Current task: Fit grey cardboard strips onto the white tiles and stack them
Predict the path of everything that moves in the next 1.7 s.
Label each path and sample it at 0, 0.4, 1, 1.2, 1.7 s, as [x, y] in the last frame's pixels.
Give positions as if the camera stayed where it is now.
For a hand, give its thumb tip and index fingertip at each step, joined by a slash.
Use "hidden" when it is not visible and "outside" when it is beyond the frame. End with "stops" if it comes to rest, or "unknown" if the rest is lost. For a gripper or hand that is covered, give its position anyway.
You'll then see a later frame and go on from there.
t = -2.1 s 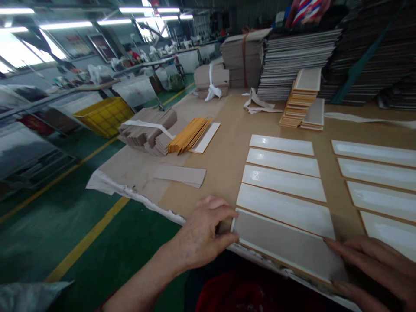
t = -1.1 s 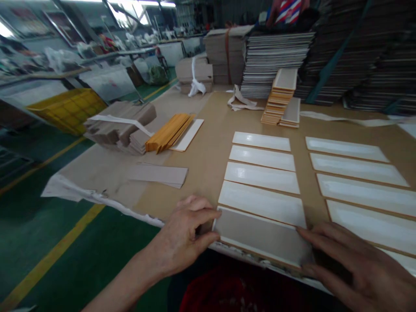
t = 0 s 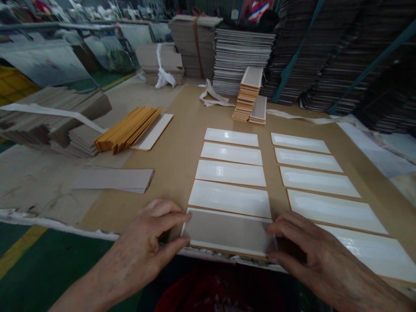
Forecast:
left hand: [185, 237]/[192, 223] [185, 236]/[192, 223] [188, 239]/[194, 223] [189, 238]/[198, 224] [201, 252]/[211, 230]
right hand: [276, 248]/[268, 239] [275, 244]/[268, 235] [282, 246]/[267, 244] [281, 247]/[267, 245] [268, 258]/[249, 238]

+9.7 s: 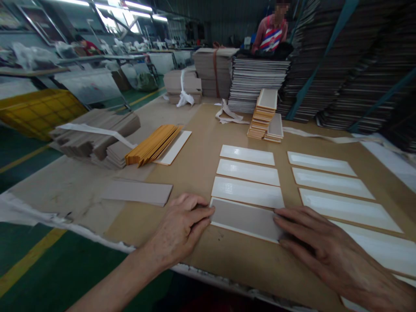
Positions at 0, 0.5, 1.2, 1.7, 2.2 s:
grey cardboard strip: [244, 219] [244, 218] [245, 218] [246, 220] [246, 250]
white tile with orange edges: [244, 220] [244, 220] [244, 220] [246, 221] [246, 251]
left hand: [208, 218]/[217, 212] [208, 217]/[217, 211] [208, 218]/[217, 211] [207, 219]/[216, 212] [196, 235]/[210, 222]
right hand: [287, 237]/[272, 221] [289, 239]/[272, 222] [279, 247]/[272, 227] [290, 246]/[279, 224] [296, 288]/[286, 255]

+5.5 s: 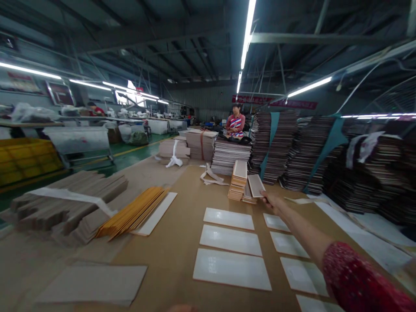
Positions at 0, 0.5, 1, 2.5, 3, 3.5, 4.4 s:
grey cardboard strip: [94, 284] [94, 284] [94, 284] [107, 286] [107, 282] outside hidden
right hand: [257, 187]/[258, 189] [252, 189]/[254, 190] [258, 210]/[262, 210] unknown

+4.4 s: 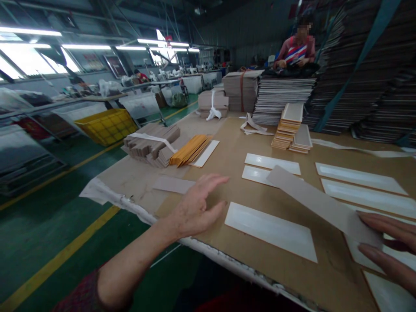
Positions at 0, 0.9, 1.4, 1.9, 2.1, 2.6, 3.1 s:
grey cardboard strip: hidden [271, 227] [269, 227] [267, 227] [266, 225] [266, 224] [264, 223]
left hand: [225, 202]/[235, 180] [233, 224]/[237, 204] [233, 223]/[237, 205] [232, 222]/[238, 209] stops

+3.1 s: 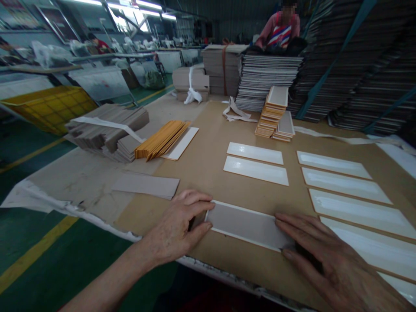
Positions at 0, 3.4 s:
grey cardboard strip: [246, 224] [285, 119]
right hand: [289, 248]/[276, 223] [287, 141]/[286, 142]

